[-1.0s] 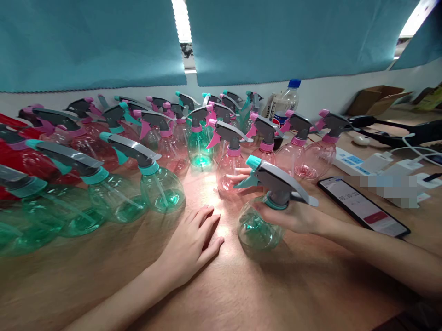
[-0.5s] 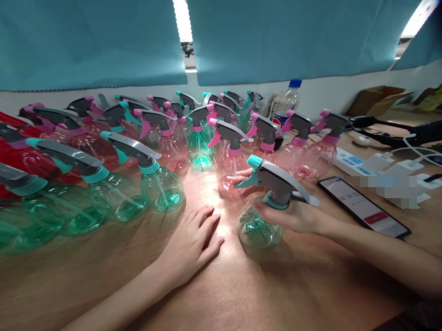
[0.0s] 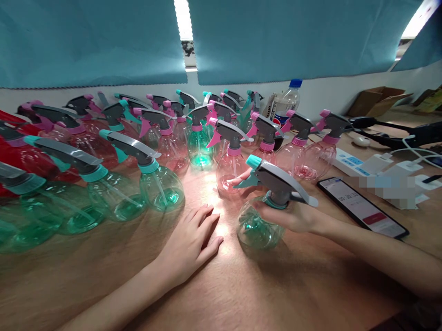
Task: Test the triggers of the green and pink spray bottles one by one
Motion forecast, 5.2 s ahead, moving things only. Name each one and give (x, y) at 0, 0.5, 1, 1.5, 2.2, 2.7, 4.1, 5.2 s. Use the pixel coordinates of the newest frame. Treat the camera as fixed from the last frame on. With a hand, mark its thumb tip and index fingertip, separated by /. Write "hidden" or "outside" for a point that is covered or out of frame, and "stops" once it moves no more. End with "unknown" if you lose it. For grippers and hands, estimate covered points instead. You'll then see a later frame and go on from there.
right hand: (256, 205)/(250, 205) (259, 204)/(255, 203) (255, 204)/(251, 204) (251, 204)/(231, 179) (251, 204)/(230, 178) (252, 204)/(238, 188) (257, 202)/(265, 209) (255, 204)/(235, 181)

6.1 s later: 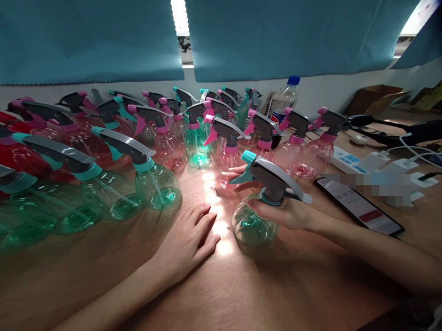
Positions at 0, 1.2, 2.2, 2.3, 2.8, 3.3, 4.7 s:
green spray bottle: (262, 205) (264, 209) (259, 207) (259, 208) (250, 208) (201, 189) (195, 171)
left hand: (218, 235)/(220, 218) (218, 235)/(219, 217) (218, 235)/(220, 219) (218, 235)/(220, 219) (212, 245)/(214, 227) (176, 263)/(181, 244) (184, 257)/(192, 241)
right hand: (249, 204)/(230, 179) (258, 207)/(263, 211) (239, 205)/(241, 189) (241, 214)/(243, 199) (251, 235)/(256, 200) (191, 207)/(205, 174) (220, 167)/(236, 144)

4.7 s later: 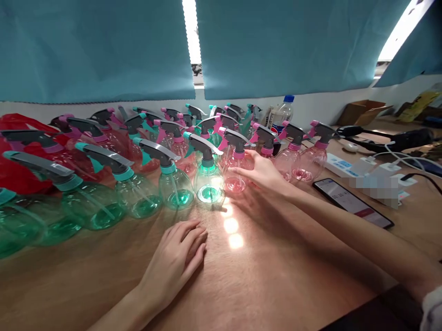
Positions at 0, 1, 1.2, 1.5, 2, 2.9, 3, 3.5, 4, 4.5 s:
pink spray bottle: (237, 165) (282, 209) (291, 209) (287, 207) (291, 199) (269, 189) stops
left hand: (203, 246)/(208, 233) (285, 241)/(266, 198) (289, 247)/(272, 198) (279, 247)/(271, 206) (241, 239)/(246, 213) (236, 243)/(240, 220) stops
right hand: (231, 169)/(243, 151) (277, 223)/(272, 198) (277, 211)/(272, 180) (279, 205)/(265, 182) (281, 200)/(260, 181) (261, 190)/(242, 174) (261, 190)/(242, 171) (261, 190)/(242, 168) (260, 190)/(242, 172) (256, 190)/(240, 165)

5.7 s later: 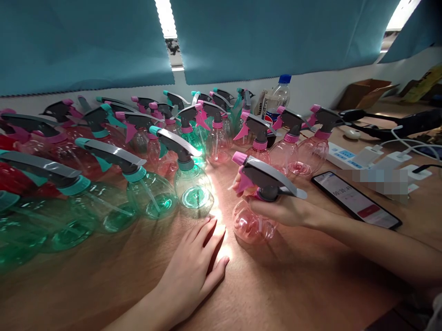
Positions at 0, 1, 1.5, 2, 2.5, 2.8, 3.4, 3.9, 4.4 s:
right hand: (252, 202)/(250, 198) (249, 202)/(227, 175) (250, 203)/(222, 176) (251, 202)/(221, 172) (254, 204)/(258, 205) (255, 201)/(256, 199) (250, 202)/(229, 183) (250, 200)/(231, 183) (250, 201)/(238, 195)

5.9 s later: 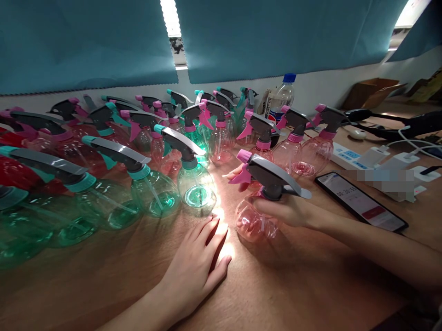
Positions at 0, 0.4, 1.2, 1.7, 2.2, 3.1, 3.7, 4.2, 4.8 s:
pink spray bottle: (262, 202) (263, 202) (263, 202) (263, 202) (263, 204) (263, 203) (264, 205) (260, 203) (234, 170)
right hand: (258, 200)/(249, 195) (253, 197)/(240, 190) (251, 199)/(228, 172) (255, 200)/(241, 191) (257, 202)/(246, 195) (257, 201)/(245, 196) (237, 205)/(260, 201) (257, 229)/(265, 194) (229, 185)/(239, 160)

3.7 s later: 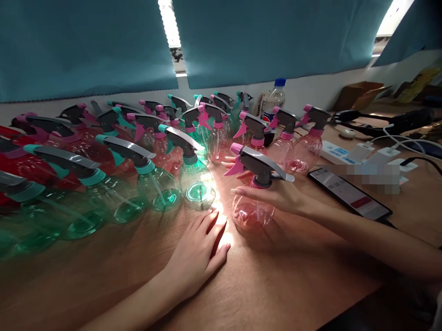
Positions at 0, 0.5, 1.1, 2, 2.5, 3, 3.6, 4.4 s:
pink spray bottle: (257, 192) (254, 193) (231, 166) (226, 160) stops
pink spray bottle: (257, 143) (257, 143) (257, 143) (257, 143) (259, 146) (279, 155) (290, 189) (271, 201)
left hand: (227, 243)/(230, 222) (227, 244)/(228, 222) (225, 244)/(228, 222) (225, 241)/(228, 220) (246, 245)/(255, 228) (255, 217)/(255, 200) (273, 221)/(259, 185) (236, 250)/(242, 216)
right hand: (232, 192)/(253, 188) (251, 215)/(259, 185) (226, 179)/(235, 157) (252, 165)/(249, 154) (249, 150)/(257, 137) (263, 161)/(265, 157) (276, 202)/(261, 175) (255, 197)/(243, 181)

